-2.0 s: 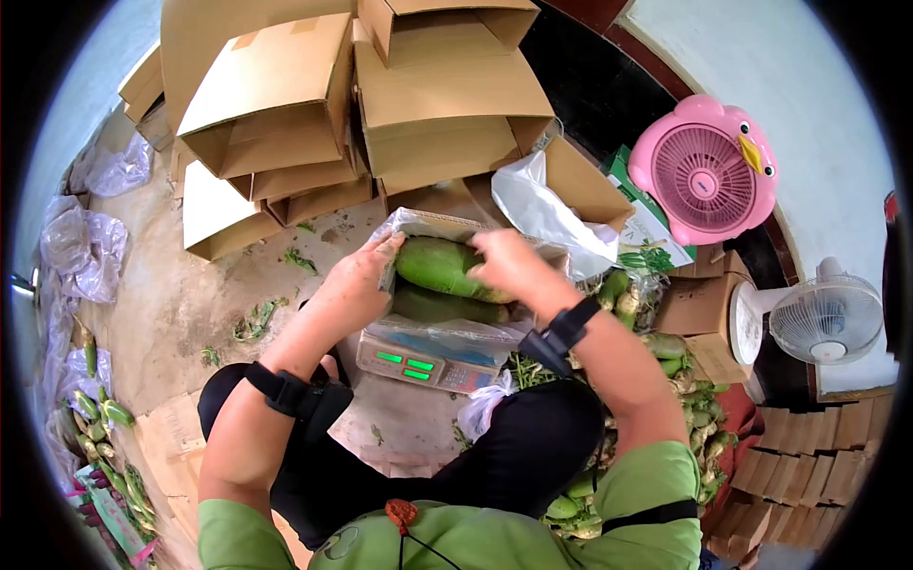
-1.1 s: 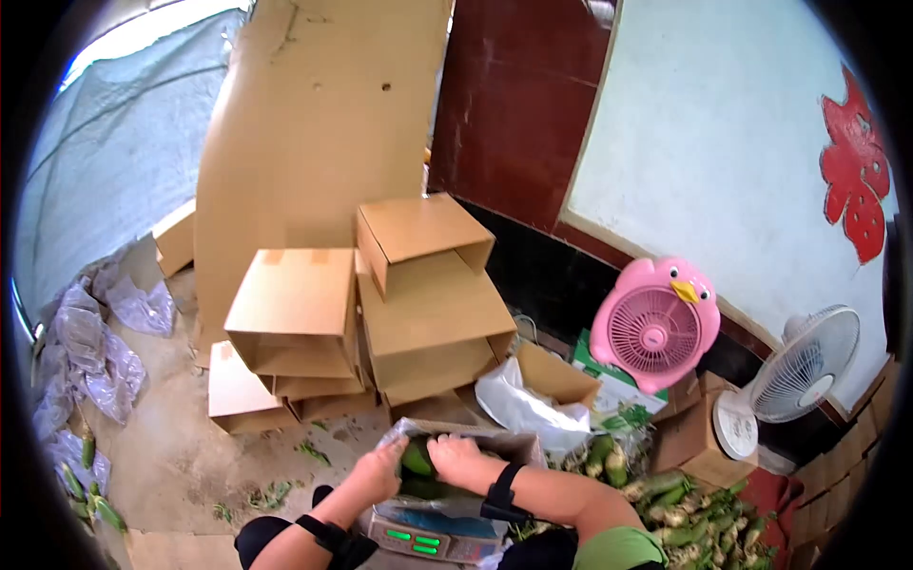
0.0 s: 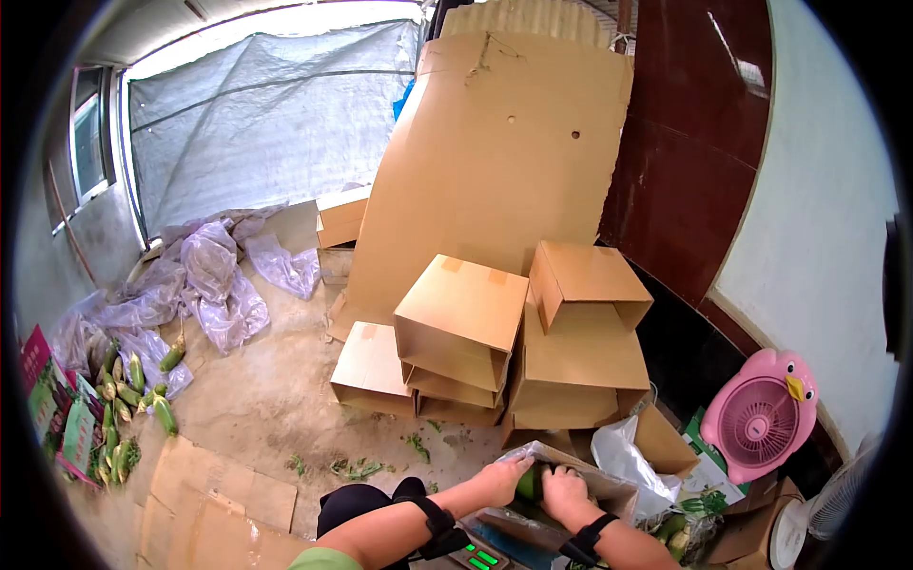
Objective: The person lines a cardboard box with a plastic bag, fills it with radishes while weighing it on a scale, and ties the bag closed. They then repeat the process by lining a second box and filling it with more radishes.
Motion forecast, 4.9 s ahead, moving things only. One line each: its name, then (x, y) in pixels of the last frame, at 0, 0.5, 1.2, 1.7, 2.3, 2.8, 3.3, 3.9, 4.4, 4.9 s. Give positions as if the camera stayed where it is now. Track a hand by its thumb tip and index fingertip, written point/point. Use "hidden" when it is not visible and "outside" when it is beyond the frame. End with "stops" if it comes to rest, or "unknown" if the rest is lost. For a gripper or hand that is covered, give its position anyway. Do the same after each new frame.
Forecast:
large green radish: (539, 486) (553, 490) (583, 502) (625, 472) (691, 489) (750, 532) (688, 512) (656, 520) (659, 535) (685, 569)
left hand: (507, 480)/(532, 454) (508, 482)/(531, 454) (514, 487)/(531, 451) (618, 504)/(610, 468) (655, 524)/(678, 463) (649, 475)/(664, 437) (589, 459)/(600, 436) (595, 474)/(607, 457) (604, 486)/(616, 476) (683, 528)/(674, 517)
right hand: (544, 495)/(551, 469) (565, 514)/(577, 488) (600, 523)/(616, 506) (630, 519)/(636, 490) (686, 504)/(724, 435) (780, 531)/(796, 512) (690, 507)/(704, 495) (651, 522)/(664, 510) (670, 529)/(679, 527) outside

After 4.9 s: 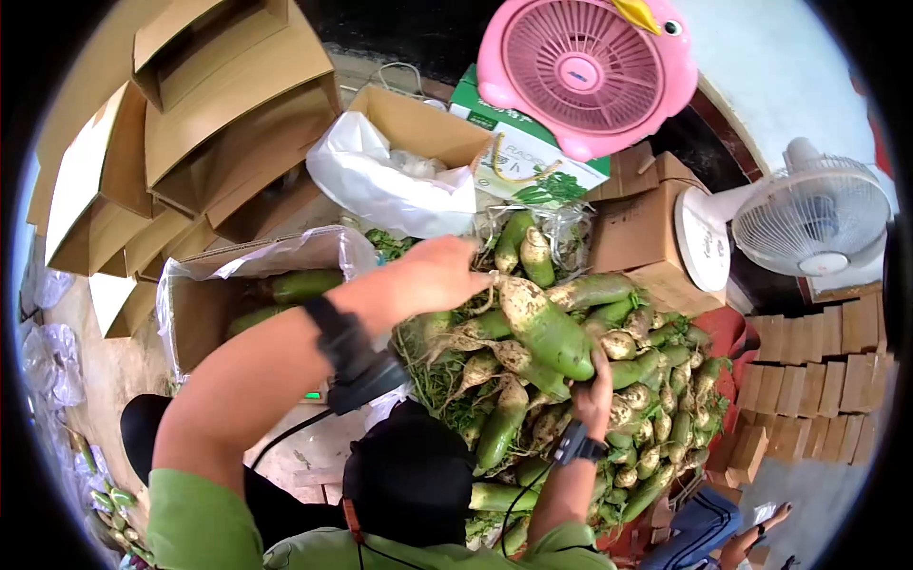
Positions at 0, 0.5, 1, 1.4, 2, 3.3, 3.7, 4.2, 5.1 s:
large green radish: (546, 328) (540, 365) (544, 343) (574, 307) (276, 297) (232, 297) (256, 306) (259, 291) (262, 291)
left hand: (489, 274)/(471, 250) (490, 324)/(463, 324) (557, 261)/(559, 230) (378, 267)/(397, 232) (215, 334)/(215, 270) (166, 320)/(144, 263) (175, 339)/(182, 279) (174, 334)/(175, 268) (179, 334)/(183, 278)
right hand: (595, 350)/(590, 334) (599, 388)/(587, 362) (573, 384)/(546, 367) (641, 365)/(619, 329) (299, 345)/(272, 260) (236, 342)/(235, 254) (262, 334)/(256, 268) (283, 313)/(261, 258) (289, 293)/(283, 266)

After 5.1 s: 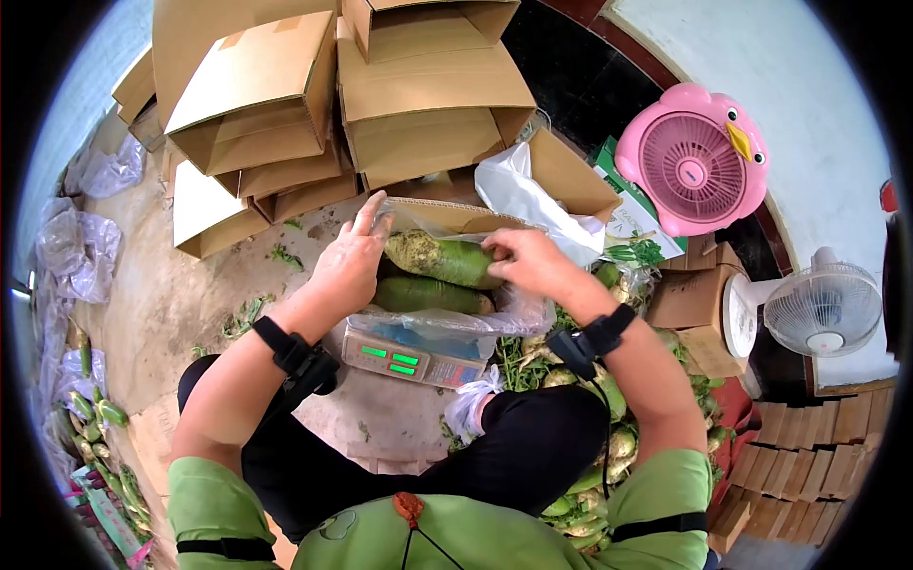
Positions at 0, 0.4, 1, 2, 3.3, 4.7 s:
clear plastic liner bag: (449, 316) (448, 314) (445, 326) (439, 308) (441, 329) (462, 292)
left hand: (360, 267)/(387, 218) (434, 292)/(448, 260) (397, 191)/(394, 165) (369, 257)/(351, 247) (372, 210)/(403, 189) (411, 247)/(407, 249)
right hand: (493, 268)/(488, 245) (538, 261)/(540, 248) (570, 263)/(572, 260) (556, 265)/(555, 258) (603, 197)/(570, 202) (527, 301)/(516, 305)

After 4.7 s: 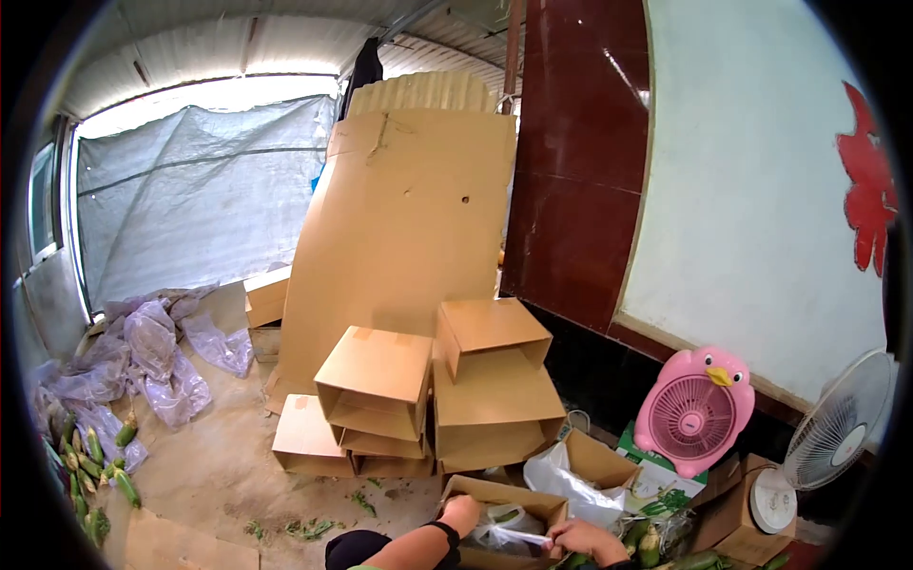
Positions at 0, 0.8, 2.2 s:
left hand: (472, 510)/(468, 512) (497, 495)/(489, 499) (509, 517)/(508, 515)
right hand: (552, 539)/(544, 543) (513, 513)/(512, 500) (573, 516)/(581, 521)

